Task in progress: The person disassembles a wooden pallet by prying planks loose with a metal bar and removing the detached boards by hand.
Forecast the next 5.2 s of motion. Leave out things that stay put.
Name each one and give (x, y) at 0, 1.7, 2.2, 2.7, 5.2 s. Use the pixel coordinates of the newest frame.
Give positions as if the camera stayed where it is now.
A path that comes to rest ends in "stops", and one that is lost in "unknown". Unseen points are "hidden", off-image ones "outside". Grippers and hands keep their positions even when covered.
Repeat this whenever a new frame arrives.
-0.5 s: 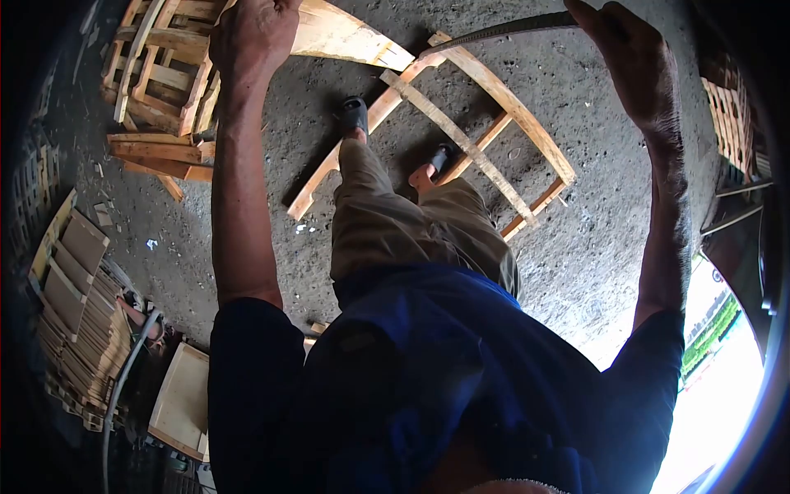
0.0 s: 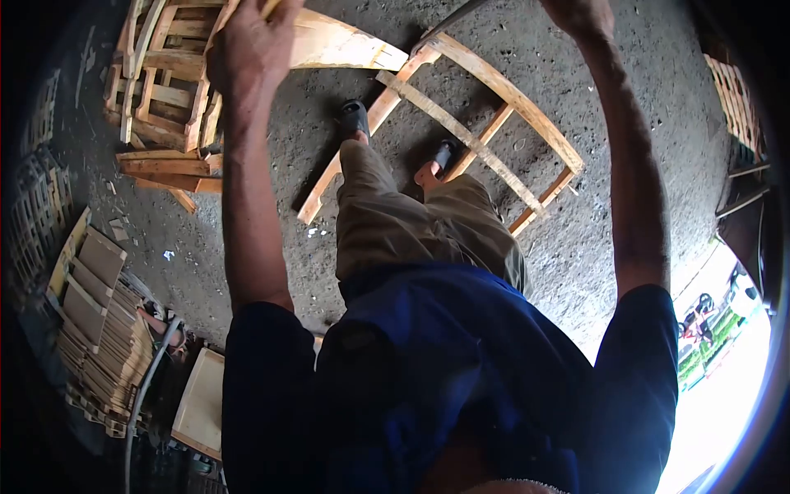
long metal pry bar: (467, 9) hidden hidden hidden (384, 12)
wide pale wooden plank: (331, 43) hidden hidden hidden (291, 118)
partly dismantled wooden pallet frame: (467, 136) (467, 136) (467, 136) (467, 136) (444, 130)

